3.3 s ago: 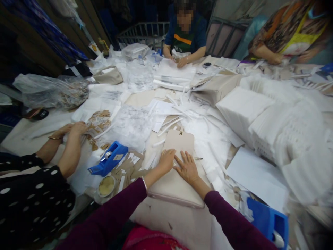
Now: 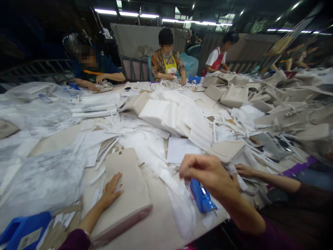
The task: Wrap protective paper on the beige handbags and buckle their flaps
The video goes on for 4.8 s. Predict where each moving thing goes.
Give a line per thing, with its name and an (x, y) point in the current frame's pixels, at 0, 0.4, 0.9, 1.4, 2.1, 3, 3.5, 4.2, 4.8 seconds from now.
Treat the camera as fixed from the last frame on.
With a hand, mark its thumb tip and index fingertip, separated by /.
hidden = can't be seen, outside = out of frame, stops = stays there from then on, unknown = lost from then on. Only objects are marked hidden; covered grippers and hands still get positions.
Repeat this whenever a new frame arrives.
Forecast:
beige handbag: (124, 191) (122, 193) (124, 191) (124, 192) hidden (124, 199) (122, 195) (120, 194) (121, 198)
translucent protective paper sheet: (182, 149) (181, 150) (181, 150) (170, 154) (110, 174) (109, 176) (128, 171) (128, 171) (134, 165)
right hand: (191, 161)/(193, 162) (174, 156)/(178, 149) (177, 154)/(178, 151) (165, 149)/(166, 149) (111, 188)/(113, 185) (138, 162)/(136, 154) unknown

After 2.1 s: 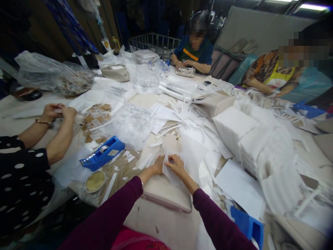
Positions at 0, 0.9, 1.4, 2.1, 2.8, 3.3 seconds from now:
translucent protective paper sheet: (183, 156) (184, 159) (209, 172) (209, 172) (214, 170) (195, 174)
translucent protective paper sheet: hidden hidden hidden (233, 182) (239, 187) (239, 187)
right hand: (167, 162)/(168, 160) (194, 158)/(195, 150) unknown

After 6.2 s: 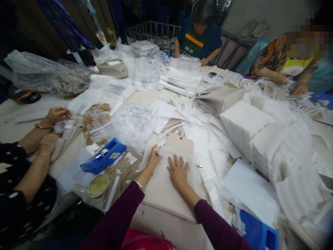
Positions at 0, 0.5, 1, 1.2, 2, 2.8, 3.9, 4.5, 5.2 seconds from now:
beige handbag: hidden (173, 181) (175, 179) (175, 179) (175, 179) (175, 179) (175, 179) (175, 172) (175, 184)
translucent protective paper sheet: (174, 169) (176, 168) (174, 172) (175, 171) (175, 173) (175, 173) (176, 173) (175, 173) (173, 176)
narrow white foam strip: hidden hidden hidden hidden hidden hidden (173, 126) (165, 129) (177, 156)
right hand: (170, 167)/(169, 158) (171, 167)/(170, 158) (180, 164)/(180, 160) (180, 165)/(183, 159) (180, 165)/(183, 160) (186, 162)/(184, 161) (183, 163)/(184, 160) (172, 126)/(171, 127) (182, 157)/(180, 156)

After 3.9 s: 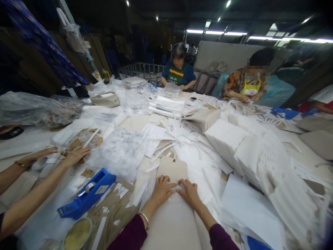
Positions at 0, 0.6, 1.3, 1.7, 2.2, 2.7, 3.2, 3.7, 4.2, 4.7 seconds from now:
beige handbag: (171, 208) (170, 200) (172, 215) (171, 213) (173, 210) (172, 212) (170, 215) (169, 217) (166, 235) (163, 243)
translucent protective paper sheet: (172, 201) (171, 202) (169, 205) (171, 203) (172, 201) (172, 202) (171, 203) (170, 206) (166, 213) (163, 220)
narrow white foam strip: (164, 149) (157, 152) (171, 180) (174, 181) (180, 182) (180, 182) (177, 184) (176, 183) hidden hidden
left hand: (174, 192)/(177, 185) (174, 191)/(177, 184) (175, 192)/(173, 180) (175, 193)/(173, 183) (175, 192)/(175, 181) (174, 193)/(175, 183) (174, 193)/(175, 183) (174, 193)/(174, 182) (170, 200)/(173, 192) (165, 210)/(164, 186)
right hand: (179, 187)/(179, 184) (163, 148)/(163, 149) (177, 181)/(174, 180) (180, 183)/(176, 181) (193, 185)/(192, 188) unknown

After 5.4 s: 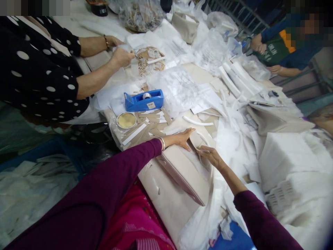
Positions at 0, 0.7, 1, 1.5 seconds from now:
beige handbag: (186, 169) (187, 170) (186, 170) (184, 161)
left hand: (189, 153)/(195, 130) (187, 153)/(195, 133) (186, 153)/(195, 134) (184, 145)/(194, 140)
right hand: (199, 151)/(203, 156) (195, 153)/(194, 156) (193, 153)/(192, 155) (195, 152)/(191, 148)

